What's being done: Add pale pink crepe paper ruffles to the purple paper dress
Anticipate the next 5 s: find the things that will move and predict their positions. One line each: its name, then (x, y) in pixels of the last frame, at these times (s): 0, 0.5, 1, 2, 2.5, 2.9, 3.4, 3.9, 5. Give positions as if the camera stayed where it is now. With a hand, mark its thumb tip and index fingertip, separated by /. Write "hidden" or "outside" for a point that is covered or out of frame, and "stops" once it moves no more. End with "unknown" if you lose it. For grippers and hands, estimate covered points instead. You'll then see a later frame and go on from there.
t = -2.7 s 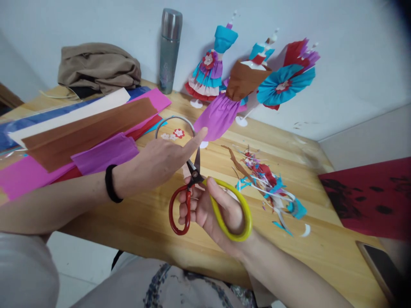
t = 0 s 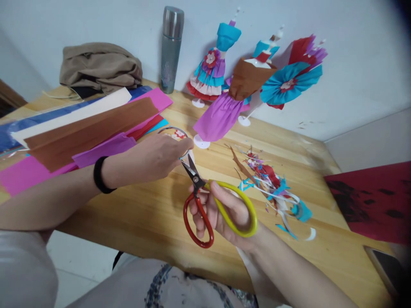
red and yellow handled scissors: (205, 195) (255, 212) (238, 181) (246, 175) (246, 175) (246, 175) (246, 175) hidden hidden
pale pink ruffled crepe paper strip: (211, 196) (218, 204) (220, 204) (217, 205) (217, 208) (218, 210) (219, 210) (223, 213) (220, 211)
right hand: (209, 180)/(193, 192) (242, 217)/(232, 204) (242, 177)/(232, 172) (196, 177)/(202, 176) (196, 182)/(195, 179) (199, 182)/(196, 181) (200, 183)/(198, 180) (203, 181)/(206, 184) (202, 179)/(204, 182)

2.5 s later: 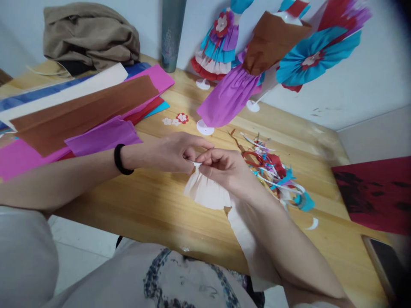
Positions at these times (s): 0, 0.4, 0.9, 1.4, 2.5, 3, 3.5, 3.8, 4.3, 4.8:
pale pink ruffled crepe paper strip: (220, 197) (220, 199) (222, 199) (227, 202) (223, 200) (223, 198) (222, 198) (223, 198) (226, 197) (226, 196)
left hand: (191, 165)/(213, 159) (195, 167)/(216, 150) (199, 165)/(219, 150) (196, 164)/(220, 148) (194, 160)/(217, 143) (191, 164)/(218, 148) (193, 163)/(220, 147) (192, 164)/(218, 147) (192, 165)/(222, 152) (189, 163)/(221, 151)
right hand: (198, 169)/(197, 167) (201, 170)/(197, 169) (202, 171)/(199, 168) (205, 169)/(209, 172) (204, 167)/(207, 169) (204, 166)/(206, 165) (205, 165)/(205, 169) (204, 166)/(204, 170) (206, 164)/(207, 169) (206, 163)/(207, 167)

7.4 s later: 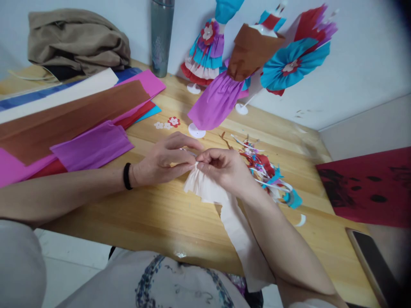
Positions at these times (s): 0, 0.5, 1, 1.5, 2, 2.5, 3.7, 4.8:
pale pink ruffled crepe paper strip: (218, 194) (219, 190) (220, 190) (220, 190) (218, 191) (218, 196) (213, 192) (211, 189)
thin roll of double-sided tape: hidden (191, 150) (192, 148) (192, 149) (191, 152) (195, 159) (186, 155) (175, 131)
left hand: (193, 162)/(194, 169) (181, 130)/(172, 132) (178, 122)/(170, 135) (164, 138)/(161, 144) (187, 139)/(194, 137) (190, 170)/(184, 171) (180, 164)/(169, 165) (171, 139)/(158, 139)
right hand: (196, 164)/(195, 168) (201, 163)/(202, 163) (203, 163)/(204, 162) (204, 162)/(202, 163) (202, 163)/(200, 166) (201, 166)/(196, 166) (197, 161)/(199, 162) (189, 169)/(197, 168)

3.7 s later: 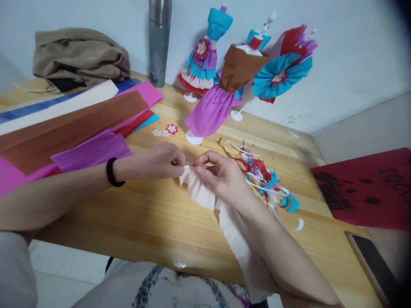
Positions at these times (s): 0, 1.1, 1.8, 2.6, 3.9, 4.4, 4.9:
pale pink ruffled crepe paper strip: (211, 198) (209, 195) (207, 177) (206, 171) (206, 160) stops
thin roll of double-sided tape: (184, 162) (173, 139) (176, 114) hidden hidden hidden hidden
left hand: (178, 171)/(168, 172) (169, 146)/(157, 147) (176, 121)/(174, 124) (179, 117)/(179, 121) (182, 118)/(178, 120) (180, 116)/(177, 119) (177, 120)/(175, 122)
right hand: (195, 167)/(197, 168) (187, 175)/(195, 175) (203, 145)/(205, 148) (204, 144)/(207, 145) stops

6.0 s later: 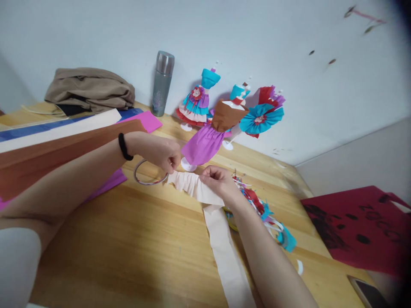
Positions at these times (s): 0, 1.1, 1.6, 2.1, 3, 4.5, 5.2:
red and yellow handled scissors: (231, 219) (231, 219) (231, 219) (231, 219) (231, 219) (230, 202) (222, 249)
pale pink ruffled crepe paper strip: (209, 194) (212, 198) (215, 201) (215, 206) (215, 239) (219, 238) (203, 230)
thin roll of double-sided tape: (151, 170) (160, 170) (158, 164) (151, 164) (148, 197) (149, 189) (153, 188)
left hand: (170, 168)/(165, 174) (171, 170)/(168, 172) (170, 165)/(164, 171) (162, 162)/(169, 167) (158, 215)/(162, 215) (160, 206)/(158, 212) (164, 201)/(162, 208)
right hand: (198, 176)/(203, 180) (200, 180)/(208, 183) (203, 180)/(207, 183) (205, 187)/(211, 191) (209, 222)/(214, 229) (237, 195)/(233, 196) (238, 257)/(205, 225)

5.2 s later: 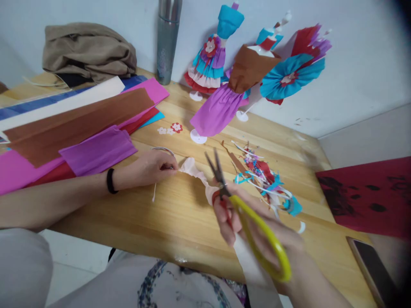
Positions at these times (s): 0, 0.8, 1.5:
red and yellow handled scissors: (232, 205) (192, 203) (185, 200)
pale pink ruffled crepe paper strip: (211, 194) (226, 199) (226, 201)
left hand: (174, 169)/(173, 176) (178, 169)/(185, 158) (174, 171)/(184, 156)
right hand: (247, 212)/(215, 189) (191, 185)/(177, 200) (186, 187)/(173, 192)

